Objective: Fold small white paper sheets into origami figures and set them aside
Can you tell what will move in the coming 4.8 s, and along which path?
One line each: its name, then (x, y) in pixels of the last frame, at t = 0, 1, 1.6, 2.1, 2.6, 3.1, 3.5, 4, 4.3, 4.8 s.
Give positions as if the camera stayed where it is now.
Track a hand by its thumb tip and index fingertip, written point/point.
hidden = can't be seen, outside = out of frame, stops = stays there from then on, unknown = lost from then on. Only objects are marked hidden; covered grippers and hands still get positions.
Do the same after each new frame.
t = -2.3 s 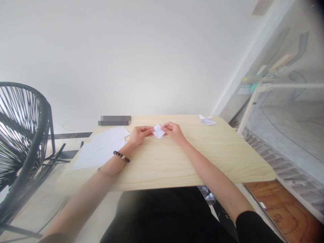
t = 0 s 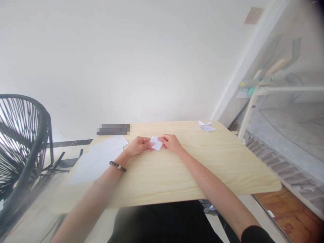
left hand: (154, 145)/(157, 143) (153, 140)/(155, 141) (154, 140)/(157, 137) (154, 140)/(156, 139) (152, 138)/(155, 138) (153, 139)/(155, 139) (152, 138)/(155, 138) (154, 140)/(155, 140) (154, 142)/(155, 141) (153, 139)/(155, 138)

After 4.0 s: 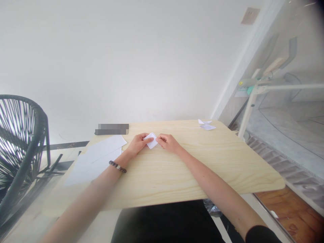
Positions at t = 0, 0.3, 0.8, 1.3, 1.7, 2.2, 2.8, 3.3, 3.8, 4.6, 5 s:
small white folded origami paper: (151, 140) (151, 141) (152, 137) (152, 137) (151, 139) (152, 137) (154, 138) stops
left hand: (153, 139)/(154, 139) (153, 141)/(154, 140) (152, 137)/(154, 136) (149, 134)/(154, 136) (152, 139)/(153, 137) (151, 138)/(150, 134) (153, 141)/(153, 136) (151, 138)/(153, 138) (152, 137)/(153, 137) (151, 136)/(153, 135) (152, 139)/(154, 135)
right hand: (157, 140)/(160, 145) (157, 141)/(158, 145) (159, 138)/(160, 142) (159, 137)/(160, 142) (158, 139)/(159, 143) (158, 142)/(159, 143) (158, 142)/(158, 142) (158, 140)/(158, 141) (160, 136)/(159, 134) (160, 136)/(159, 134) (159, 139)/(156, 136)

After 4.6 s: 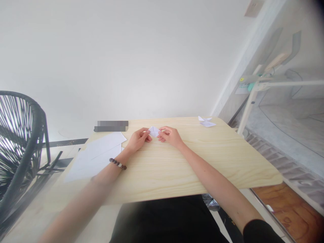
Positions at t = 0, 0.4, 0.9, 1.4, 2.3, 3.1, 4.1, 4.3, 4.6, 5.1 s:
small white folded origami paper: (154, 132) (154, 133) (155, 132) (154, 131) (154, 131) (153, 135) (155, 134) (155, 134) (154, 137) (155, 138)
left hand: (150, 132)/(152, 132) (152, 136)/(154, 132) (152, 134)/(153, 135) (152, 134)/(155, 132) (152, 134)/(153, 132) (154, 138)/(155, 138) (154, 139)/(155, 137) (155, 140)/(155, 138) (153, 136)/(155, 136) (154, 139)/(155, 136)
right hand: (159, 133)/(159, 131) (158, 136)/(156, 132) (159, 133)/(157, 134) (159, 133)/(159, 134) (159, 132)/(160, 133) (158, 136)/(159, 133) (160, 132)/(160, 138) (161, 132)/(160, 138) (159, 135)/(161, 141) (160, 134)/(163, 140)

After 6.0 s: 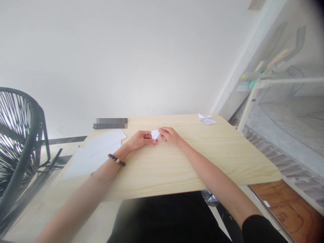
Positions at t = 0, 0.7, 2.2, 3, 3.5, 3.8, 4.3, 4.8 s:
left hand: (156, 143)/(157, 138) (156, 138)/(157, 138) (157, 138)/(156, 138) (155, 135)/(157, 139) (151, 131)/(155, 132) stops

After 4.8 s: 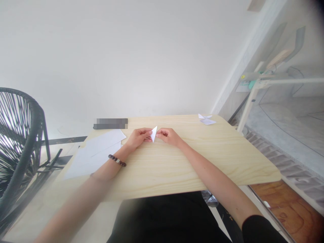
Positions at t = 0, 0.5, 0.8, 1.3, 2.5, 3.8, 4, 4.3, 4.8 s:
left hand: (152, 133)/(154, 131) (152, 133)/(155, 132) (152, 133)/(157, 132) (152, 131)/(156, 137) (152, 133)/(154, 132) (154, 139)/(153, 139) (155, 141)/(153, 141) (155, 141)/(154, 140) (156, 143)/(156, 141)

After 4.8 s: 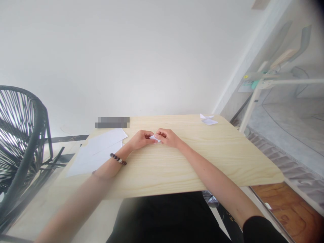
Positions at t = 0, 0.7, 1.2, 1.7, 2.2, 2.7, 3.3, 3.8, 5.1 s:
small white folded origami paper: (155, 138) (155, 136) (153, 131) (153, 131) (154, 132) (155, 131) (155, 131) (157, 130) (157, 124)
left hand: (157, 142)/(157, 141) (156, 141)/(157, 140) (155, 136)/(154, 134) (154, 137)/(154, 134) (152, 132)/(155, 133) (152, 132)/(155, 133) (153, 131)/(155, 131) (156, 128)/(156, 130) (157, 123)/(157, 124)
right hand: (157, 137)/(157, 139) (158, 133)/(159, 137) (158, 133)/(158, 134) (158, 134)/(159, 137) (158, 135)/(159, 137) (157, 138)/(157, 140) (157, 137)/(159, 141) (161, 132)/(160, 132) (161, 121)/(159, 126)

